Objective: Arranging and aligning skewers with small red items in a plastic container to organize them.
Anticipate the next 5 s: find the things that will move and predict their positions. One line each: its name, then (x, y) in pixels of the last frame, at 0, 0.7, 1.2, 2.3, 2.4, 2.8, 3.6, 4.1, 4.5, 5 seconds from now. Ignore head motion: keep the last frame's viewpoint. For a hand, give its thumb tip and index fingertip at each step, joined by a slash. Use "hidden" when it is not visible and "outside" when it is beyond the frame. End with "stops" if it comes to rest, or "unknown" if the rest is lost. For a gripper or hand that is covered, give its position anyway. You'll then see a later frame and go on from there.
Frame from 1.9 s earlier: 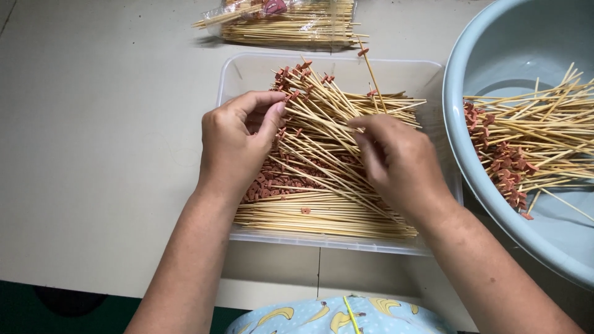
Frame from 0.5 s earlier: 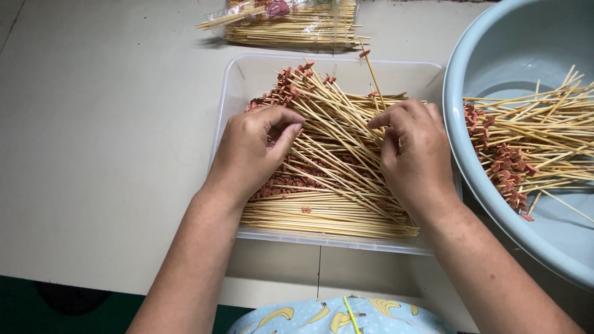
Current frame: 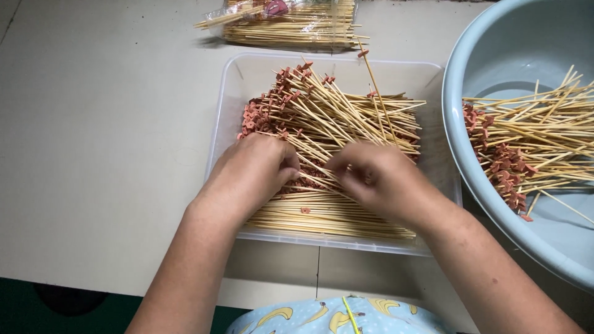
bamboo skewer: hidden hidden (333, 197) (335, 166) (335, 165) (339, 161) stops
left hand: (291, 175)/(294, 177) (262, 175)/(268, 180) (257, 173)/(270, 178) (264, 163)/(245, 161) (269, 164)/(242, 157) (275, 186)/(274, 184) (265, 188)/(272, 185) (254, 183)/(263, 190) (249, 176)/(259, 184) (268, 163)/(281, 165)
right hand: (342, 179)/(329, 172) (334, 229)/(339, 227) (336, 216)/(338, 210) (341, 173)/(346, 168) (343, 171)/(348, 166) (344, 165)/(350, 160) stops

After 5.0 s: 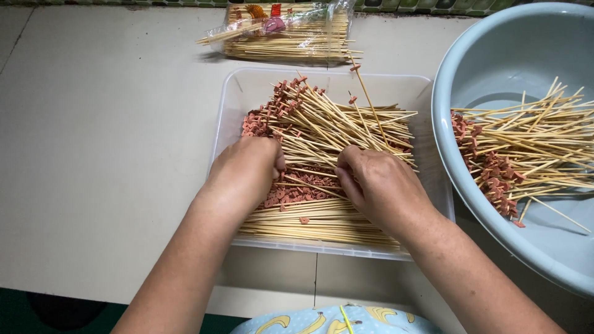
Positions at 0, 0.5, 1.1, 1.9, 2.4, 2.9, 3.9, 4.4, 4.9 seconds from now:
bamboo skewer: (338, 168) (346, 165) (329, 146) (332, 146) (337, 148) (339, 145) (345, 132) hidden hidden
left hand: (266, 171)/(279, 174) (289, 149)/(294, 139) (264, 109)/(255, 83) (267, 109)/(258, 86) (274, 112)/(278, 104) (276, 111)/(278, 100) (276, 116)/(273, 93) (277, 124)/(272, 95) (277, 127)/(273, 105)
right hand: (341, 174)/(346, 172) (341, 167)/(342, 163) (341, 166)/(315, 138) (348, 167)/(320, 137) (350, 166)/(321, 136) (350, 158)/(328, 140) (366, 158)/(360, 131) (330, 195)/(325, 189) (330, 234)/(334, 223)

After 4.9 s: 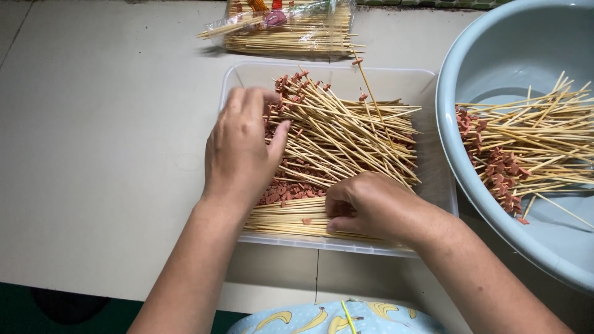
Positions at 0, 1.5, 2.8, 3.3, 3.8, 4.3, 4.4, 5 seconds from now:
bamboo skewer: hidden (332, 201) (334, 158) (326, 142) stops
left hand: (279, 122)/(275, 100) (277, 185)/(285, 193) (281, 124)/(292, 118) (259, 110)/(257, 91) (251, 104)/(247, 84) (250, 103)/(243, 84) stops
right hand: (332, 230)/(336, 220) (337, 213)/(334, 209) (343, 170)/(327, 155) (344, 156)/(324, 140) (344, 158)/(326, 143) stops

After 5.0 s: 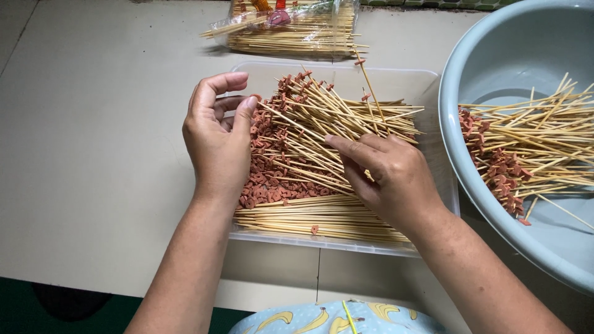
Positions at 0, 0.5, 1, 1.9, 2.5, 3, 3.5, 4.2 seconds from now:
bamboo skewer: (327, 142) (328, 142) (328, 143) (343, 139) (348, 125) (348, 124) (349, 113) (356, 112)
left hand: (250, 99)/(243, 81) (255, 105)/(252, 81) (256, 101)/(247, 74) (265, 106)/(259, 78) (272, 110)/(270, 86) (270, 109)/(269, 86) (274, 113)/(271, 86) (283, 119)/(284, 85)
right hand: (345, 157)/(328, 144) (348, 158)/(330, 145) (345, 159)/(329, 145) (353, 150)/(340, 139) (370, 135)/(355, 124) (375, 135)/(360, 137) (368, 141)/(358, 125) (366, 148)/(358, 124)

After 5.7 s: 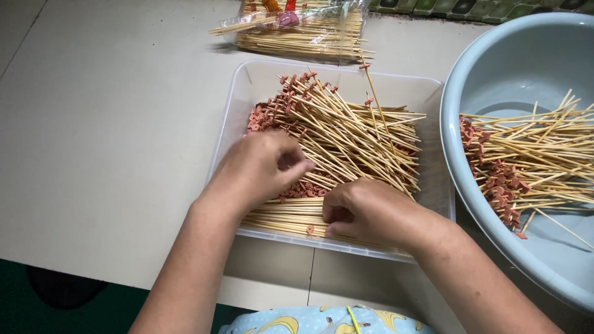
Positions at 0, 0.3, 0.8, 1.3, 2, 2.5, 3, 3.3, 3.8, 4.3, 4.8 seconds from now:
bamboo skewer: hidden hidden hidden hidden (327, 198) (351, 146) stops
left hand: (304, 163)/(302, 167) (303, 192)/(307, 191) (300, 193)/(301, 190) (297, 191)/(295, 190) (291, 127)/(290, 132) (280, 107)/(275, 110) (302, 187)/(301, 189) (302, 192)/(305, 189) (307, 214)/(303, 198) (299, 199)/(297, 199) (296, 199)/(293, 202)
right hand: (333, 235)/(332, 224) (332, 233)/(332, 228) (331, 232)/(337, 233) (331, 230)/(335, 232) (331, 206)/(327, 204) (357, 153)/(357, 147) stops

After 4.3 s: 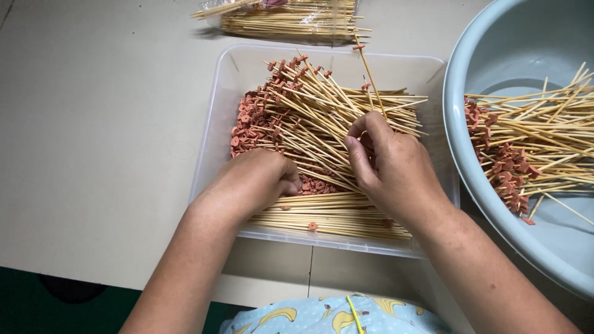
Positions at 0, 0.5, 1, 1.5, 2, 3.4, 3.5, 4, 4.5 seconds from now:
left hand: (295, 192)/(293, 192) (291, 193)/(288, 196) (299, 191)/(290, 194) (304, 181)/(302, 180) (302, 188)/(308, 185) (301, 173)/(300, 175) (267, 176)/(262, 188) (248, 174)/(254, 173) (242, 175)/(256, 182)
right hand: (352, 145)/(351, 138) (353, 144)/(352, 139) (352, 144)/(351, 139) (353, 145)/(351, 138) (353, 143)/(351, 137) (351, 147)/(336, 137) stops

